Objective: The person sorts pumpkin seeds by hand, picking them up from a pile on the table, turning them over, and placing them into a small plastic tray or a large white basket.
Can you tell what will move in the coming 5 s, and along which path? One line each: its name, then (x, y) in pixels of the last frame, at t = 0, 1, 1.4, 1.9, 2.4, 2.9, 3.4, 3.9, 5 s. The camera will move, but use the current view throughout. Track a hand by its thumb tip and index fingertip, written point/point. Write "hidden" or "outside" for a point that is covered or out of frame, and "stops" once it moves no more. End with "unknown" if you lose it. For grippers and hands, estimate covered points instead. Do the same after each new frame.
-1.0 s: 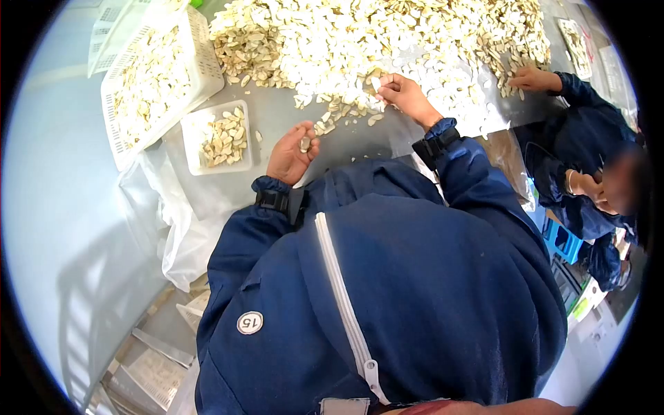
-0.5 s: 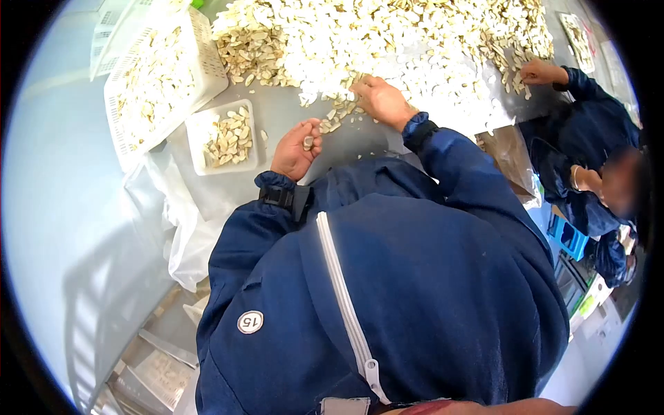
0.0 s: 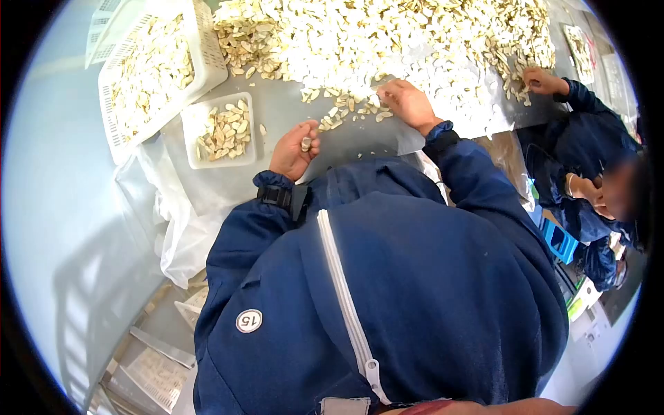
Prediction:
brownish pumpkin seed: (306, 144) hidden hidden hidden hidden hidden hidden hidden (323, 139)
left hand: (306, 125)/(315, 124) (335, 116)/(333, 112) (288, 123)/(294, 125) (285, 121)/(294, 119) (366, 96)/(364, 106) (370, 99)/(370, 101) (376, 99)/(377, 100) (378, 100)/(381, 102) (331, 116)/(338, 122)
right hand: (386, 98)/(382, 92) (333, 120)/(319, 110) (365, 122)/(358, 115) (365, 95)/(367, 89) (381, 99)/(381, 96) (388, 95)/(385, 93) (385, 101)/(382, 101) (384, 102)/(381, 102) (411, 104)/(413, 99)

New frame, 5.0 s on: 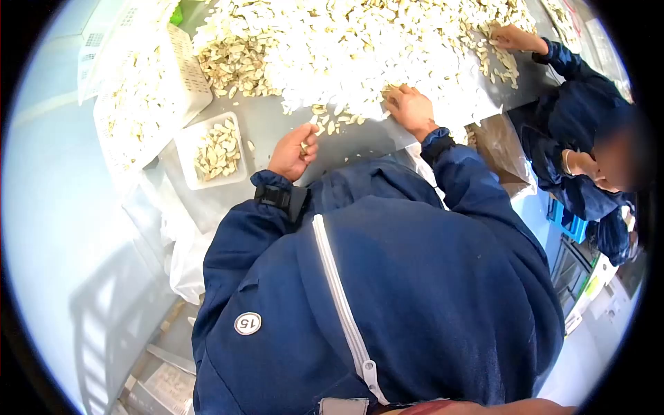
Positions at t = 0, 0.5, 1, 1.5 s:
right hand: (389, 101)/(391, 96) (392, 96)/(383, 82) (413, 84)/(403, 72) (422, 76)/(425, 69)

